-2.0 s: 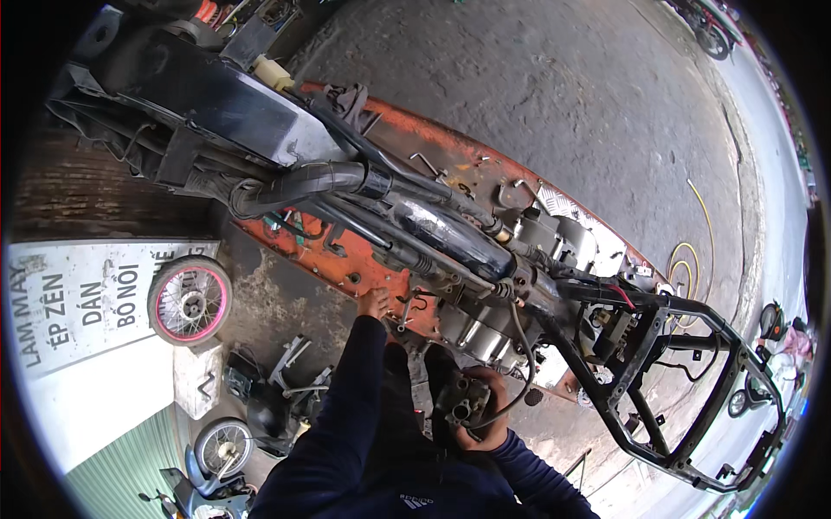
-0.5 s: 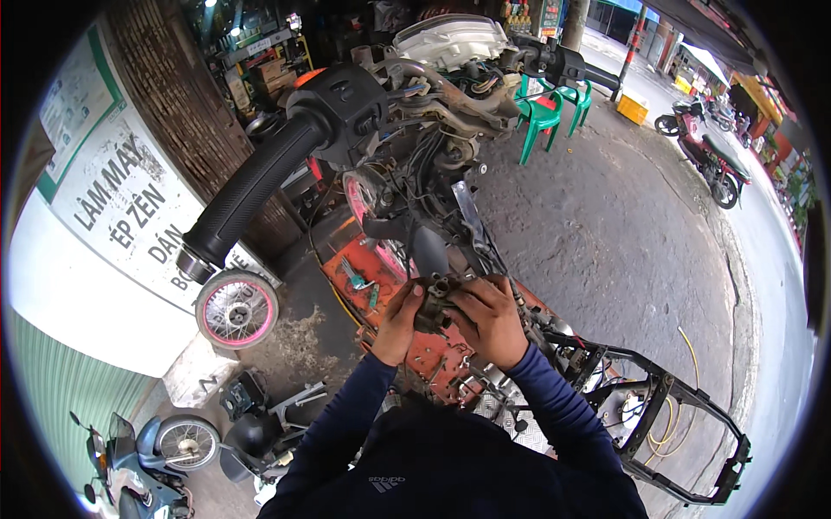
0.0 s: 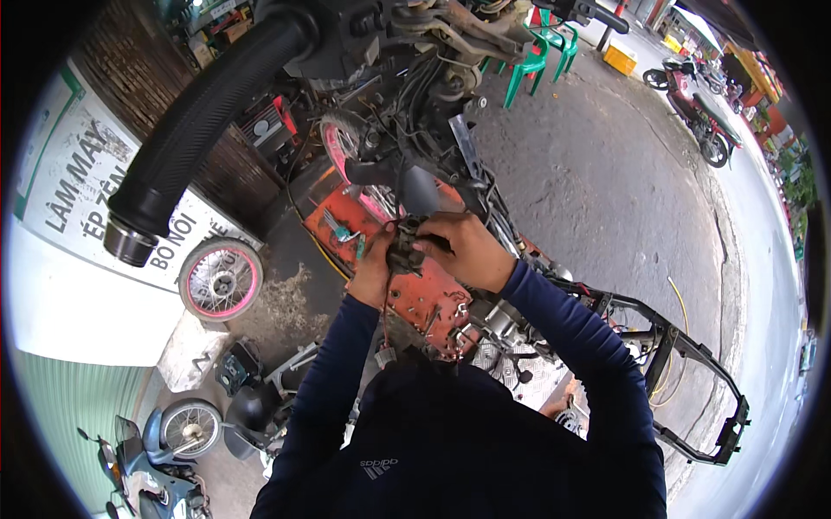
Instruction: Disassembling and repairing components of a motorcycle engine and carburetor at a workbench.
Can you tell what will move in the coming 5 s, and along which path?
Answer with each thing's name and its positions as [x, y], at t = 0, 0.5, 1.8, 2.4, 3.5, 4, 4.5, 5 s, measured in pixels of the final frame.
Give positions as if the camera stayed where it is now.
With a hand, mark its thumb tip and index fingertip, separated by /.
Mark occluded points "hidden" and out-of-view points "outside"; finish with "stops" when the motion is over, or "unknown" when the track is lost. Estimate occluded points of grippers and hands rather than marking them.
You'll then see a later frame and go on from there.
grey metal carburetor: [404, 247] [395, 268] [354, 239] [350, 246] [402, 282] [407, 321] [400, 329] [391, 329]
black flange with thin hose: hidden hidden [420, 259] [417, 270] [429, 312] stops
left hand: [386, 231]/[407, 231] [384, 248]/[399, 248] [340, 229]/[352, 228] [342, 232]/[362, 237] [408, 267]/[415, 288] [412, 305]/[421, 317] [413, 315]/[414, 332] [391, 322]/[402, 327]
right hand: [422, 250]/[425, 238] [409, 267]/[416, 260] [428, 265]/[425, 253] [435, 277]/[423, 283] [401, 317]/[409, 319] [287, 281]/[289, 285] [275, 293]/[276, 295] [300, 367]/[303, 377]

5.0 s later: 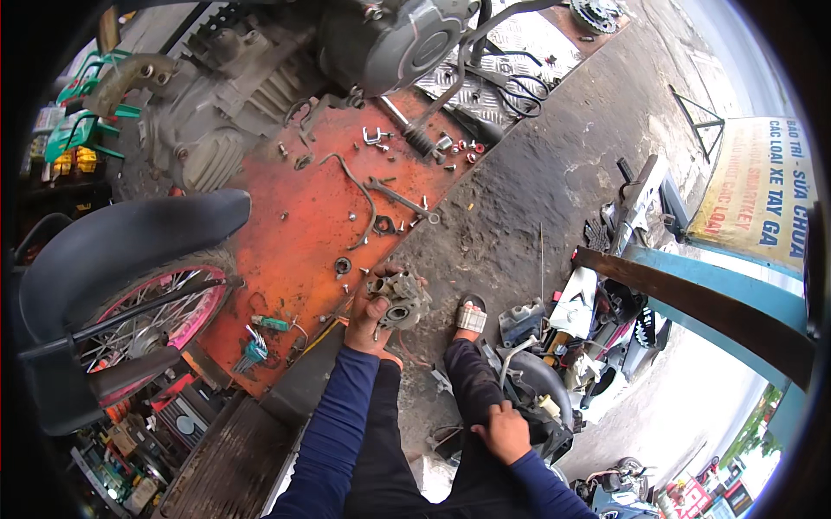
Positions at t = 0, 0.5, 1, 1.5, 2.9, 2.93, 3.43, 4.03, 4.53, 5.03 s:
grey metal carburetor: [399, 298] [253, 335] [277, 287] [264, 268] [299, 279] [300, 278] [300, 274] [290, 275] stops
long black-handled screwdriver: [454, 112] [454, 112] [454, 112] [454, 112] [441, 90] [442, 90] [471, 197] [393, 244] [377, 257] [379, 271]
left hand: [382, 303]/[397, 271] [242, 349]/[248, 296] [241, 315]/[257, 276] [226, 282]/[229, 258] [297, 281]/[298, 267] [295, 279]/[297, 265] [319, 271]/[292, 265] [292, 274]/[266, 265] [307, 257]/[252, 255] [301, 255]/[278, 264]
right hand: [469, 430]/[486, 424] [392, 371]/[395, 346] [302, 284]/[290, 273] [294, 277]/[286, 272] [479, 104]/[483, 92] [481, 105]/[485, 94] [508, 230]/[506, 220] [441, 274]/[442, 267] [434, 284]/[427, 266] [448, 284]/[438, 268]

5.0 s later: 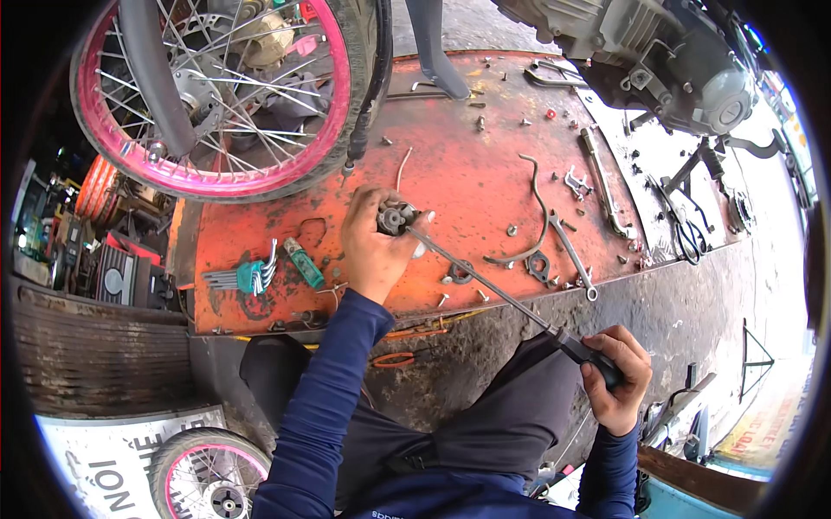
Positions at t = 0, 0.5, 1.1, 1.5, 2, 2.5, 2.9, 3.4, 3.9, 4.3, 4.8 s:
grey metal carburetor: [397, 221] [406, 224] [414, 229] [417, 227] [421, 236] [418, 234] [424, 232] [430, 232] [424, 234] stops
long black-handled screwdriver: [515, 304] [527, 297] [541, 290] [545, 285] [549, 289] [536, 306] [543, 310] [553, 308] [545, 308] [552, 309] [553, 309]
left hand: [428, 219]/[398, 201] [433, 224]/[403, 205] [439, 230]/[412, 216] [443, 227]/[414, 216] [422, 226]/[420, 215] [422, 203]/[418, 212] [419, 205]/[422, 210] [426, 203]/[427, 213] [437, 220]/[429, 215] [422, 214]/[422, 215] [415, 212]/[423, 218]
right hand: [588, 367]/[593, 339] [601, 355]/[605, 330] [620, 330]/[612, 314] [619, 338]/[616, 306] [631, 339]/[621, 309] [613, 356]/[594, 342] [608, 359]/[592, 351] [606, 369]/[606, 330] [614, 365]/[607, 336] [625, 364]/[622, 336] [617, 364]/[619, 328]

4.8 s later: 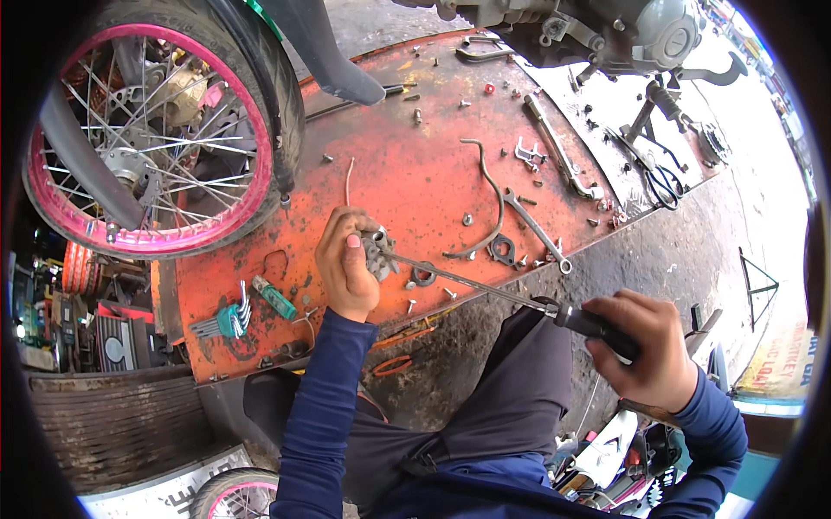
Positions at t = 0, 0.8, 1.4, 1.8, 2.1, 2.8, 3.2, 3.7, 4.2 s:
long black-handled screwdriver: [517, 300] [500, 296] [529, 301] [513, 298] [513, 293] [510, 307] [507, 291] [509, 300] [526, 304]
left hand: [357, 232]/[372, 231] [370, 239]/[370, 229] [392, 228]/[378, 229] [391, 224]/[378, 228] [391, 224]/[380, 227] [386, 229]/[379, 230] [381, 225]/[376, 226] [386, 229]/[376, 230] [389, 229]/[378, 228]
right hand: [599, 342]/[595, 305] [612, 325]/[612, 303] [625, 357]/[629, 336] [610, 343]/[613, 324] [611, 338]/[613, 320] [611, 360]/[590, 338] [611, 348]/[596, 307] [629, 326]/[619, 314] [638, 349]/[641, 306]

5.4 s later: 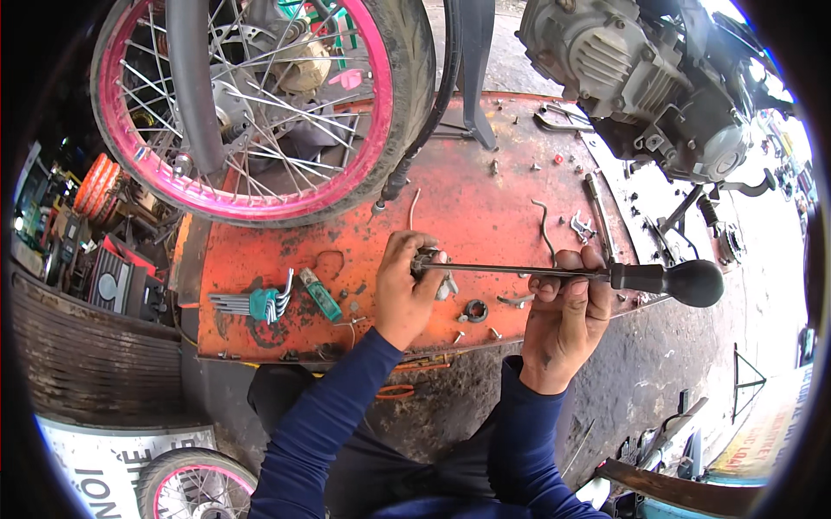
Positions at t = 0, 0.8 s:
right hand: [581, 286]/[589, 252] [563, 275]/[576, 237]

